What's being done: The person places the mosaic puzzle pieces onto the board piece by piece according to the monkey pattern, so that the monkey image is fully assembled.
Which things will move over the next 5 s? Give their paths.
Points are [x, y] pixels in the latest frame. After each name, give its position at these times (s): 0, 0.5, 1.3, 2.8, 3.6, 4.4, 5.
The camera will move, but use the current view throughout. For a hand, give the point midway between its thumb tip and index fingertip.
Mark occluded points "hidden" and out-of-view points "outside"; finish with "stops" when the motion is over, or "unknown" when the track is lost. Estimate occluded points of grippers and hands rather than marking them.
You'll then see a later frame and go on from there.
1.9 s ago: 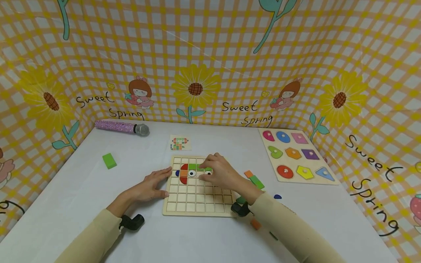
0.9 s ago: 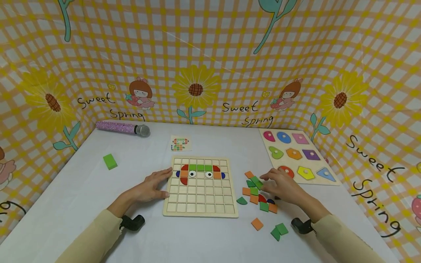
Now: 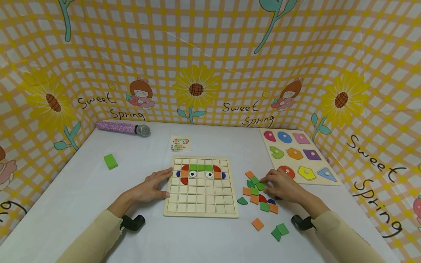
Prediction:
light green square tile: [255, 180] [256, 182] [209, 180] [192, 182] stops
right hand: [272, 186] [269, 184] [223, 180] [207, 181] [207, 180] [244, 181] [271, 201]

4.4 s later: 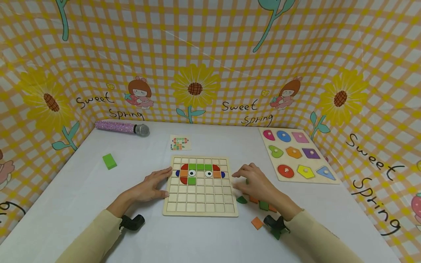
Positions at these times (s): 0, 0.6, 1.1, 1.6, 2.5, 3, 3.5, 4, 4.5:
green square tile: [264, 205] [264, 205] [263, 205] [264, 199] [261, 199] [237, 193] [213, 184] [209, 180] [209, 181]
right hand: [244, 180] [270, 200] [276, 207] [276, 200] [273, 199] [250, 192] [227, 184] [223, 179] [222, 181]

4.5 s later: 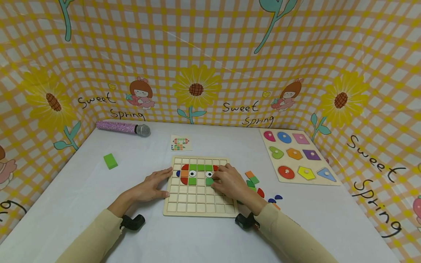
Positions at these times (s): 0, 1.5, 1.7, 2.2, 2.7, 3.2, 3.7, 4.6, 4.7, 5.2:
red quarter-circle tile: [261, 192] [261, 192] [261, 192] [263, 193] [266, 193] [261, 191] [234, 185] [217, 181] stops
right hand: [222, 181] [267, 193] [269, 193] [271, 193] [275, 193] [269, 191] [243, 186] [227, 180] stops

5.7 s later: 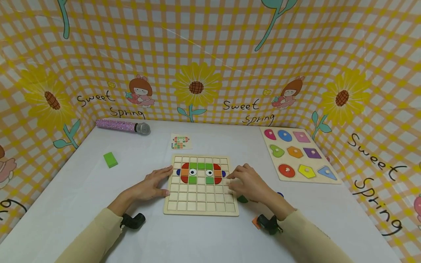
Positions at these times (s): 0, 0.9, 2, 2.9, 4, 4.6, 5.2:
green quarter-circle tile: [242, 199] [242, 199] [243, 202] [194, 188] [183, 188] stops
right hand: [239, 183] [253, 195] [254, 199] [207, 186] [197, 187] [205, 184] [238, 188]

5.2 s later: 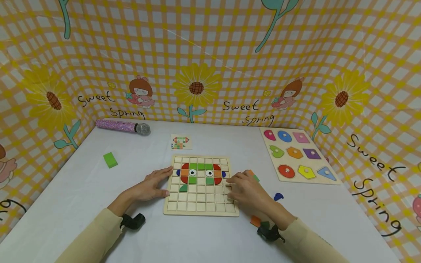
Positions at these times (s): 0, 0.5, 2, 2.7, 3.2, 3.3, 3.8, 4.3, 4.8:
orange square tile: [246, 191] [246, 191] [215, 188] [194, 188] stops
right hand: [238, 188] [253, 191] [226, 187] [204, 186] [203, 187] [202, 188] [204, 186] [211, 185] [245, 189]

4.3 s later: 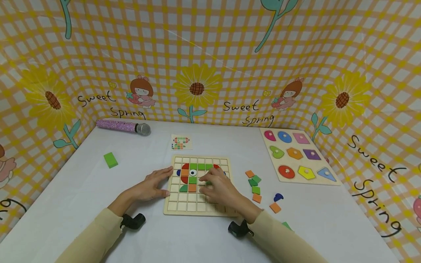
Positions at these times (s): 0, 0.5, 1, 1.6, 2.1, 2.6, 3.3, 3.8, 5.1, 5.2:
orange square tile: [257, 198] [257, 198] [257, 198] [257, 198] [255, 198] [235, 193] [205, 190] [201, 188] stops
right hand: [211, 185] [245, 189] [268, 195] [269, 198] [265, 197] [244, 194] [216, 188] [212, 187] [245, 186] [250, 187]

